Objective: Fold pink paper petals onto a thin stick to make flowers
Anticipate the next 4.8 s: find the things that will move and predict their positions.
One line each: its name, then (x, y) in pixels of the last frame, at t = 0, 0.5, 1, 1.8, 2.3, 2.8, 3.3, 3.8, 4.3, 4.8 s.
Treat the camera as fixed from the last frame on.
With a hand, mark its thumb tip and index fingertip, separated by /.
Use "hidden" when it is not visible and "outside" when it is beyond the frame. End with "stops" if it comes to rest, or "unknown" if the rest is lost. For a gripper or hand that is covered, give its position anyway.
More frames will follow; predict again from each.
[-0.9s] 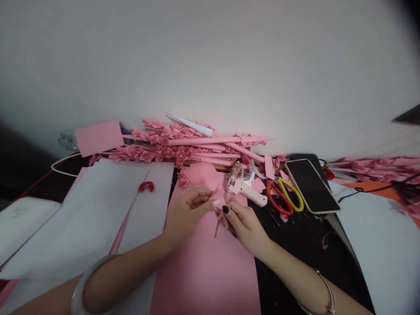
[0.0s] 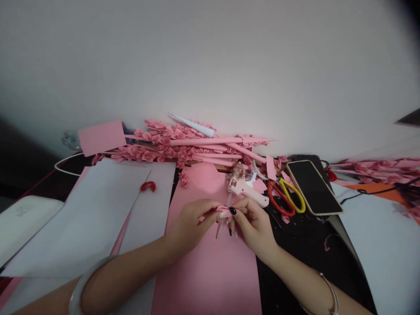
small folded pink paper: (224, 211) (223, 213) (223, 218) (225, 220) (225, 221) (225, 217) (224, 213) (221, 220) (221, 218) (223, 216)
left hand: (223, 211)/(225, 218) (220, 210)/(227, 216) (221, 221)/(229, 197) (224, 221)/(233, 201) (225, 222)/(233, 201) (225, 218)/(229, 198) (224, 211)/(223, 219) (223, 210)/(222, 223) (220, 208)/(208, 219) (225, 215)/(221, 224)
right hand: (233, 208)/(232, 214) (228, 215)/(232, 222) (225, 217)/(223, 216) (226, 216)/(228, 220) (225, 218)/(233, 223) (227, 211)/(230, 217) (228, 211)/(236, 224) (224, 217)/(235, 233) (225, 213)/(240, 229) (229, 211)/(238, 231)

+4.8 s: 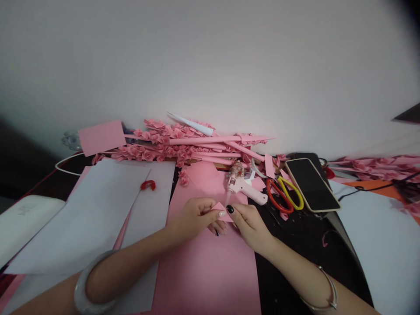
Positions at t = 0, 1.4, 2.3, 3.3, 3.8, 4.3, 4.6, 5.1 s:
left hand: (224, 212)/(220, 221) (226, 215)/(221, 225) (224, 216)/(220, 230) (224, 223)/(224, 228) (225, 225)/(225, 231) stops
right hand: (228, 208)/(236, 227) (222, 213)/(230, 218) (223, 219)/(232, 222) (221, 213)/(233, 215) stops

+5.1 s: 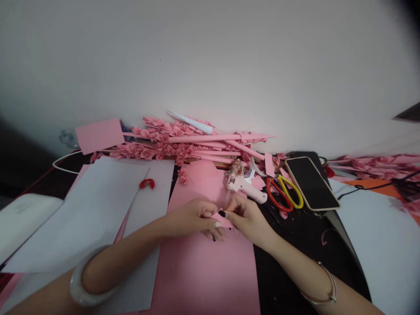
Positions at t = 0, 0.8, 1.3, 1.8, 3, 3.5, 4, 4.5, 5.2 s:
small folded pink paper: (222, 220) (222, 219) (221, 218) (219, 227) (224, 220) (227, 224) (226, 216) (222, 205) (218, 198)
left hand: (226, 225)/(223, 229) (224, 224)/(221, 228) (226, 223)/(220, 227) (221, 222)/(218, 222) (218, 213)/(215, 222) (221, 222)/(217, 227) (220, 214)/(215, 223) (217, 203)/(208, 211) (218, 200)/(214, 203)
right hand: (221, 210)/(231, 216) (223, 210)/(231, 222) (225, 209)/(231, 222) (220, 215)/(231, 227) (223, 211)/(227, 225) (223, 211)/(229, 224) (226, 204)/(239, 220) (237, 199)/(234, 214) (235, 201)/(237, 195)

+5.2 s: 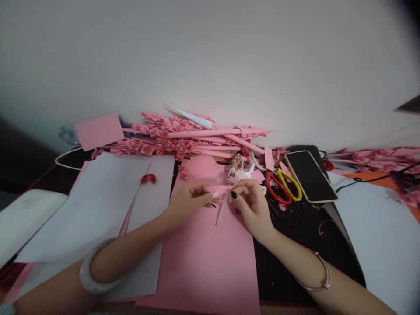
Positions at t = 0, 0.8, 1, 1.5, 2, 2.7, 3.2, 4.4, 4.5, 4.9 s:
small folded pink paper: (219, 191) (221, 194) (221, 197) (220, 199) (216, 194) (217, 195) (220, 211) (222, 201) (223, 205) (225, 200)
left hand: (218, 193)/(214, 196) (222, 198)/(214, 201) (224, 202)/(220, 203) (224, 200)/(226, 203) (221, 194)/(224, 198) (222, 203)/(223, 202) (225, 221)/(221, 203) (215, 197)/(221, 196) (217, 200)/(223, 197) (220, 199)/(224, 203)
right hand: (235, 194)/(237, 188) (232, 197)/(238, 197) (233, 197)/(232, 196) (235, 197)/(226, 195) (232, 203)/(219, 193) (236, 198)/(235, 182) (225, 205)/(236, 218) (228, 196)/(226, 198) (227, 196)/(227, 200) (229, 193)/(231, 201)

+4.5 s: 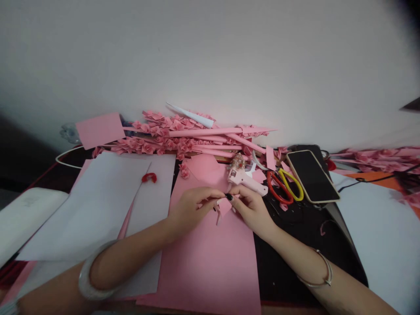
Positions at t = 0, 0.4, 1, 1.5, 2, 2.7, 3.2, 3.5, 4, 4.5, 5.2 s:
small folded pink paper: (224, 205) (226, 200) (223, 204) (222, 206) (223, 202) (225, 209) (224, 201) (224, 200) (226, 202) (223, 190) (218, 194)
left hand: (218, 200)/(224, 197) (221, 199)/(225, 203) (218, 201)/(223, 208) (219, 200)/(220, 211) (219, 197)/(222, 205) (224, 203)/(224, 212) (219, 198)/(221, 206) (218, 196)/(217, 206) (223, 197)/(222, 197) (220, 194)/(218, 184) (221, 195)/(226, 195)
right hand: (228, 196)/(228, 199) (231, 192)/(232, 200) (232, 196)/(223, 195) (231, 199)/(220, 198) (231, 195)/(232, 195) (227, 202)/(234, 215) (225, 200)/(231, 210) (225, 200)/(230, 208) (229, 201)/(226, 203) (231, 197)/(225, 199) (235, 199)/(222, 193)

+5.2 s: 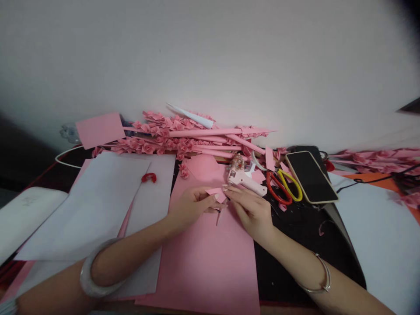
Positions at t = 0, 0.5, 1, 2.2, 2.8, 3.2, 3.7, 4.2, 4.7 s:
small folded pink paper: (218, 194) (216, 193) (218, 194) (224, 199) (221, 198) (219, 199) (223, 203) (223, 201) (221, 205)
left hand: (221, 196)/(226, 195) (222, 193)/(225, 193) (224, 200)/(226, 194) (225, 206)/(226, 212) (226, 204)/(224, 209) (225, 204)/(224, 207) (220, 200)/(225, 209) (221, 204)/(222, 211) (217, 202)/(215, 217)
right hand: (234, 199)/(222, 194) (233, 204)/(218, 191) (237, 201)/(225, 189) (233, 199)/(222, 194) (229, 207)/(218, 189) (224, 209)/(215, 187) (233, 200)/(224, 191) (228, 202)/(222, 194) (226, 204)/(219, 199)

